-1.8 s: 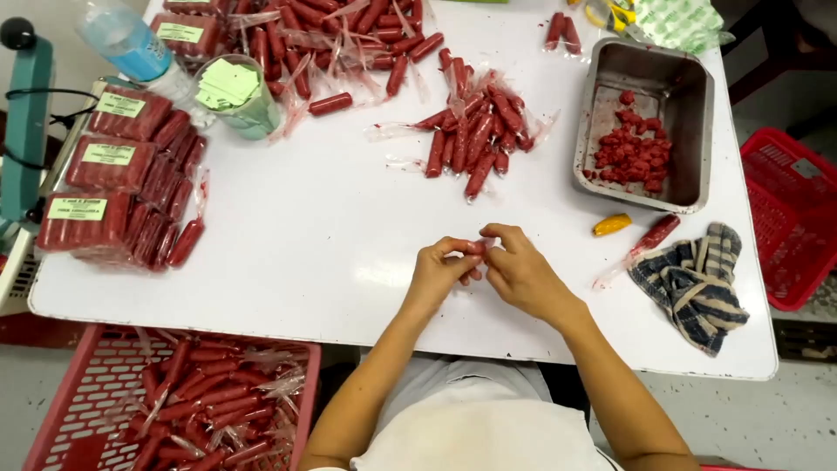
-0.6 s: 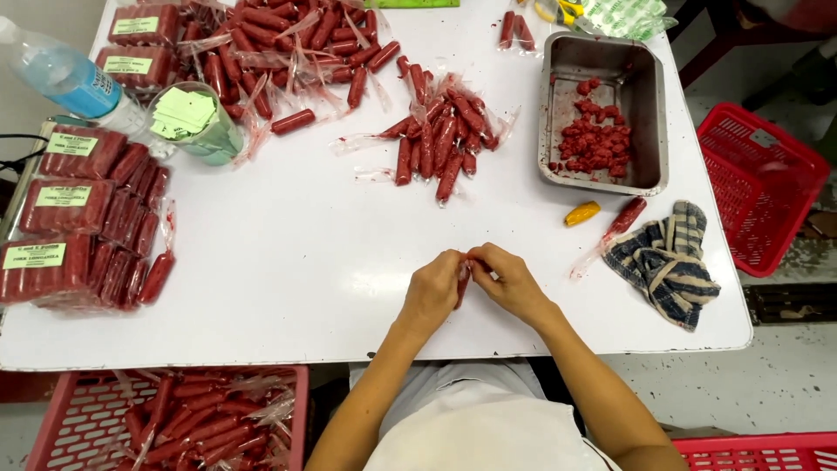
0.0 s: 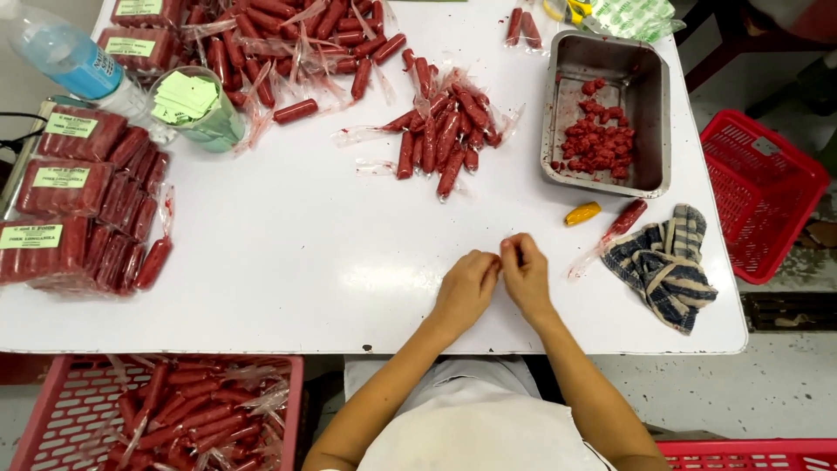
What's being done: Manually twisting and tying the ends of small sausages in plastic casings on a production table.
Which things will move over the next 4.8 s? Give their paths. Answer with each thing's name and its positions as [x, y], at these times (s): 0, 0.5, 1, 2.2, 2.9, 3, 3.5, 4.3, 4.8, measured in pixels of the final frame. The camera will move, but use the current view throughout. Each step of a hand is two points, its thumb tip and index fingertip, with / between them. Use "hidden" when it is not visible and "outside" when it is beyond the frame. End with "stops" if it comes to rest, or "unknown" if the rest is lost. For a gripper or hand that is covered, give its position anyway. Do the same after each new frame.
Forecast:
red sausage in plastic casing: hidden hidden [488, 147] [486, 221] [501, 273] [508, 282] [509, 274] [536, 285] [456, 307]
left hand: [494, 266]/[496, 269] [275, 326]/[288, 330] [429, 239]/[435, 216] [460, 249]/[457, 238] [499, 275]/[502, 268] [507, 272]/[502, 272] [507, 263]/[507, 261] [542, 286]/[547, 275] [456, 286]/[460, 302]
right hand: [509, 241]/[504, 247] [498, 112]/[500, 95] [525, 132]/[515, 136] [491, 252]/[496, 254] [520, 275]/[502, 270] [533, 277]/[512, 264] [520, 263]/[511, 257] [558, 275]/[555, 281] [495, 253]/[504, 267]

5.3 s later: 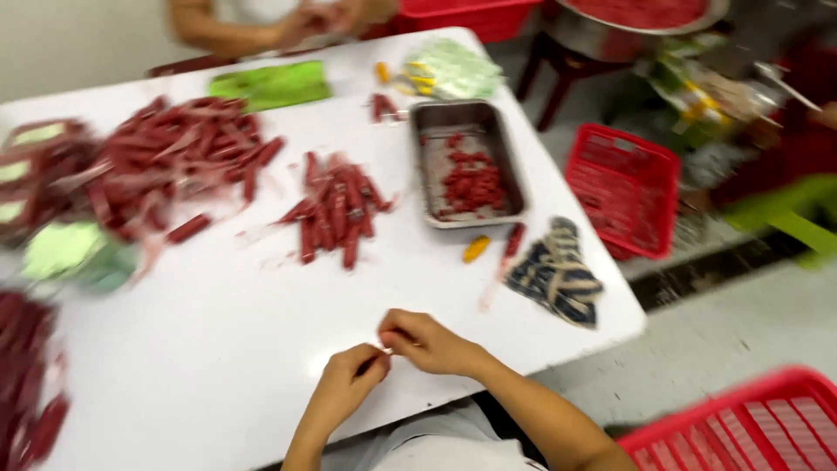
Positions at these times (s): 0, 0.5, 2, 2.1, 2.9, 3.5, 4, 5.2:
red sausage in plastic casing: hidden hidden [387, 313] [410, 336] [401, 336] [377, 335] [411, 322] hidden
left hand: [385, 362]/[384, 375] [289, 322]/[274, 310] [397, 337]/[401, 336] [389, 334]/[388, 324] [402, 315]/[400, 316] [369, 322]/[369, 324] [409, 333]/[409, 331] [277, 345]/[268, 323]
right hand: [385, 337]/[386, 343] [400, 314]/[398, 322] [416, 296]/[421, 309] [401, 311]/[403, 322] [418, 309]/[409, 311] [383, 321]/[374, 314] [413, 305]/[411, 310] [312, 257]/[303, 262]

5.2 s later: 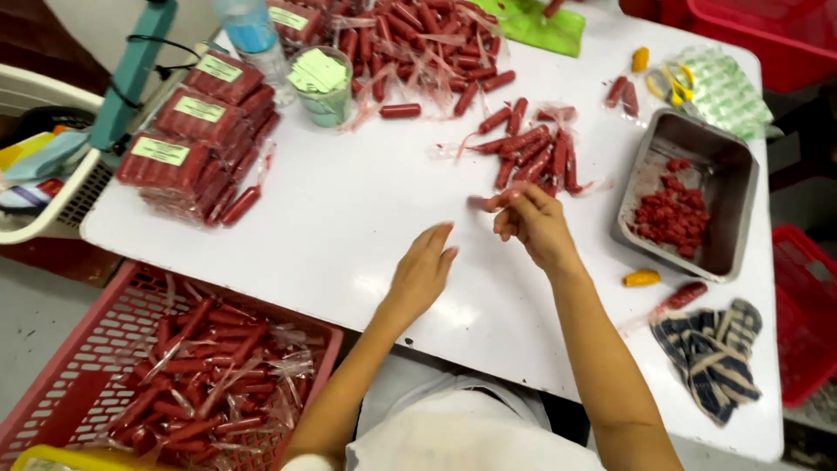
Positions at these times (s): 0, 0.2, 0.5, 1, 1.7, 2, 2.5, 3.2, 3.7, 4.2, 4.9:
red sausage in plastic casing: [492, 203] [525, 272] [545, 312] [500, 271] [525, 300] [512, 319] [524, 319] [500, 271] [354, 260] hidden hidden
red sausage in plastic casing: hidden hidden hidden hidden hidden hidden hidden hidden hidden [492, 213] [506, 301]
left hand: [452, 249]/[450, 226] [536, 246]/[543, 248] [569, 279]/[580, 299] [494, 278]/[493, 277] [526, 309]/[530, 301] [531, 308]/[524, 303] [529, 299]/[532, 298] [505, 272]/[504, 271] [355, 269]/[356, 264] [481, 236]/[473, 209] [526, 265]/[528, 282]
right hand: [512, 194]/[501, 194] [561, 215]/[547, 214] [614, 223]/[606, 227] [516, 289]/[505, 267] [542, 309]/[539, 315] [539, 301]/[529, 306] [540, 306]/[535, 300] [513, 254]/[510, 261] [459, 161]/[463, 141] [529, 200]/[527, 196] [536, 243]/[529, 243]

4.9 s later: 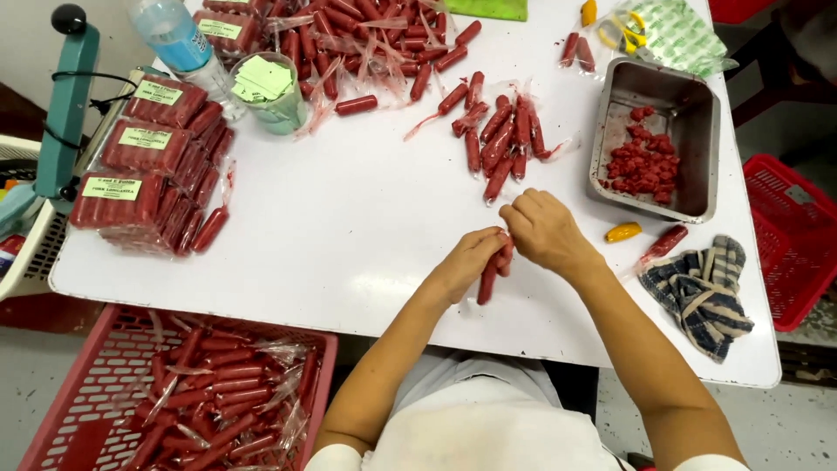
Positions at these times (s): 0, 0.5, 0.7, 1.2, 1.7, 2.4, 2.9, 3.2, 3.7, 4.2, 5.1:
red sausage in plastic casing: [490, 275] [527, 297] [500, 265] [500, 253] [520, 276] [493, 261] [540, 276] [503, 282] [510, 261] hidden hidden
left hand: [505, 236]/[510, 252] [545, 285]/[546, 285] [496, 272]/[503, 268] [508, 261]/[508, 251] [529, 263]/[526, 259] [491, 252]/[493, 255] [543, 269]/[541, 269] [529, 266]/[524, 264] [513, 261]/[511, 261] [393, 263]/[390, 267] [505, 251]/[498, 230]
right hand: [510, 212]/[504, 213] [545, 215]/[552, 232] [542, 261]/[542, 261] [518, 258]/[514, 264] [542, 264]/[530, 250] [503, 256]/[498, 249] [545, 254]/[536, 256] [529, 265]/[521, 259] [535, 234]/[532, 236] [519, 268]/[516, 277] [527, 221]/[513, 213]

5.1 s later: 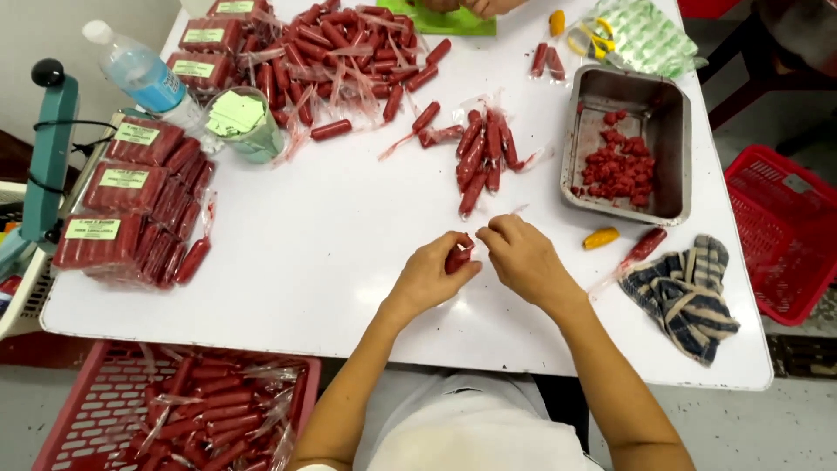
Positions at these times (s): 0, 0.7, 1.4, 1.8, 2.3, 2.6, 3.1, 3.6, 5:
red sausage in plastic casing: [458, 256] [499, 285] [488, 307] [509, 298] [477, 308] [485, 293] [514, 293] hidden hidden
left hand: [475, 269]/[468, 247] [492, 291]/[504, 284] [493, 291]/[494, 286] [501, 295]/[498, 296] [472, 287]/[471, 283] [478, 288]/[480, 282] [521, 292]/[526, 282] [359, 304]/[358, 298] [498, 265]/[504, 282]
right hand: [495, 238]/[480, 231] [534, 290]/[525, 284] [516, 298]/[503, 293] [519, 292]/[514, 277] [496, 285]/[488, 275] [502, 291]/[495, 279] [532, 280]/[529, 281] [476, 213]/[486, 204] [505, 240]/[496, 241]

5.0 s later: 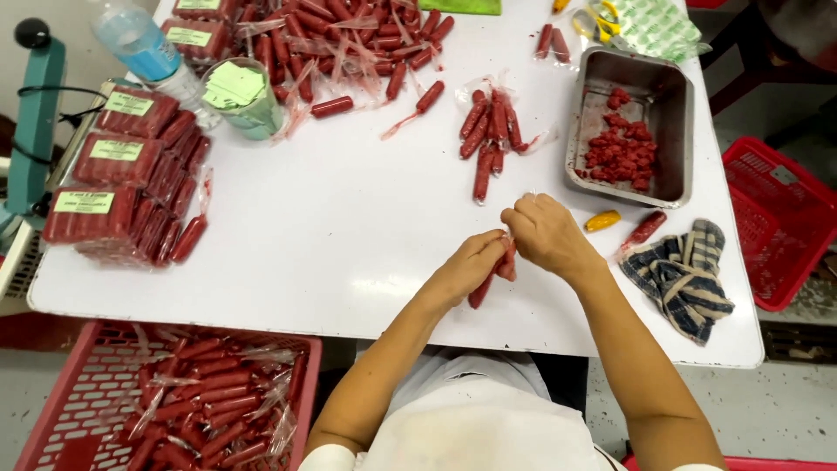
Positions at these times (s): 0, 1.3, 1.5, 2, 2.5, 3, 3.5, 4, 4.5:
red sausage in plastic casing: [488, 277] [486, 275] [490, 279] [490, 282] [484, 265] [500, 273] [494, 262] [472, 270] hidden
left hand: [507, 241]/[511, 259] [485, 268]/[487, 254] [497, 258]/[493, 254] [490, 264]/[486, 260] [483, 258]/[484, 257] [492, 261]/[498, 259] [498, 262]/[502, 265] [482, 268]/[485, 274] [420, 268]/[426, 258]
right hand: [513, 217]/[505, 217] [502, 261]/[487, 267] [511, 262]/[494, 259] [495, 259]/[494, 252] [501, 263]/[495, 253] [500, 254]/[497, 255] [502, 253]/[511, 235] [528, 223]/[519, 241] [483, 189]/[486, 189]

